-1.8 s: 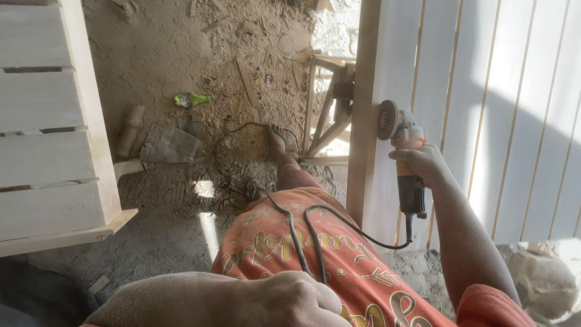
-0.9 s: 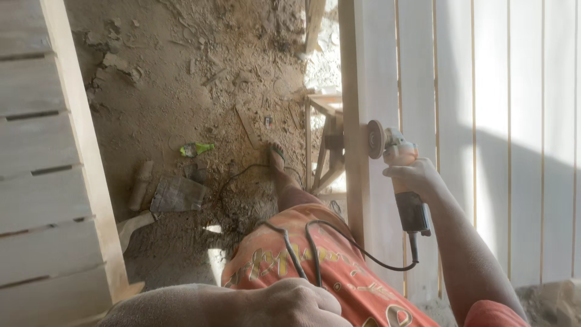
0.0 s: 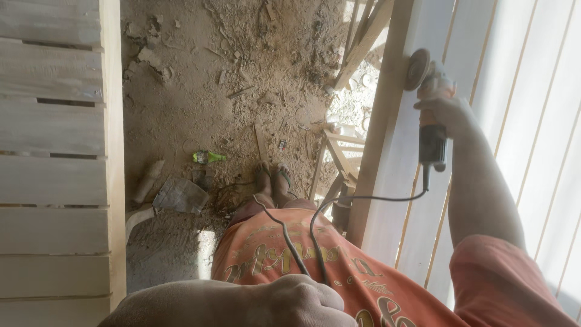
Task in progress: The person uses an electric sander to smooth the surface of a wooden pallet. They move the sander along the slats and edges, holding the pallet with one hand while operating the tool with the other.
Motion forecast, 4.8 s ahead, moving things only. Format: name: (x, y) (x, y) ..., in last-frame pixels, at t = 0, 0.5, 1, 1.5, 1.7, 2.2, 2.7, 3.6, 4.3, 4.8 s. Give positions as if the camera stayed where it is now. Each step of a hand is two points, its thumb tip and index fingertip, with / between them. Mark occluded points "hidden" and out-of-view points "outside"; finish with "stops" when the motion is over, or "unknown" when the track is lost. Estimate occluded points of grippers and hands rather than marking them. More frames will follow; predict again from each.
orange and black electric disc sander: (433, 107) (422, 161) outside outside outside outside (464, 2) outside outside outside
black power cord: (313, 223) (322, 172) outside outside outside outside outside outside outside outside
left hand: outside/(313, 326) (310, 264)/(296, 257) (414, 0)/(394, 4) outside outside outside outside outside outside outside
right hand: (420, 108)/(430, 107) (409, 154)/(413, 156) outside outside outside outside outside/(447, 3) outside outside outside

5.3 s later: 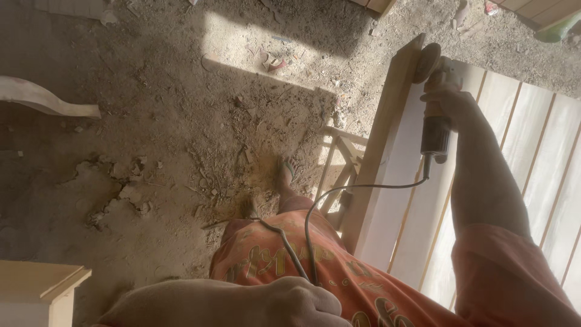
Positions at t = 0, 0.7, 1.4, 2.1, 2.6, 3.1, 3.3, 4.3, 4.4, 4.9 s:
orange and black electric disc sander: (438, 102) (406, 211) outside outside outside outside outside outside outside outside
black power cord: (308, 218) outside outside outside outside outside outside hidden hidden outside
right hand: (423, 99)/(430, 95) (397, 209)/(403, 203) outside outside outside outside outside outside outside outside

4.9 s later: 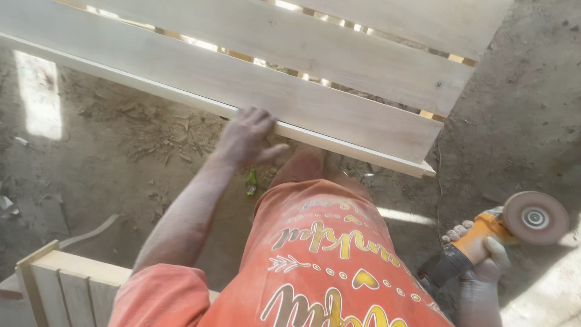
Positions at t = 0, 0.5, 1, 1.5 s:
orange and black electric disc sander: (486, 238) (446, 228) (290, 231) (216, 226)
black power cord: (418, 282) (362, 259) (211, 229) (157, 215)
left hand: (287, 150)/(273, 123) (246, 133)/(239, 111) (90, 62)/(87, 47) (32, 51)/(26, 27)
right hand: (490, 246)/(473, 233) (447, 236)/(437, 219) (290, 229)/(294, 221) (211, 225)/(225, 212)

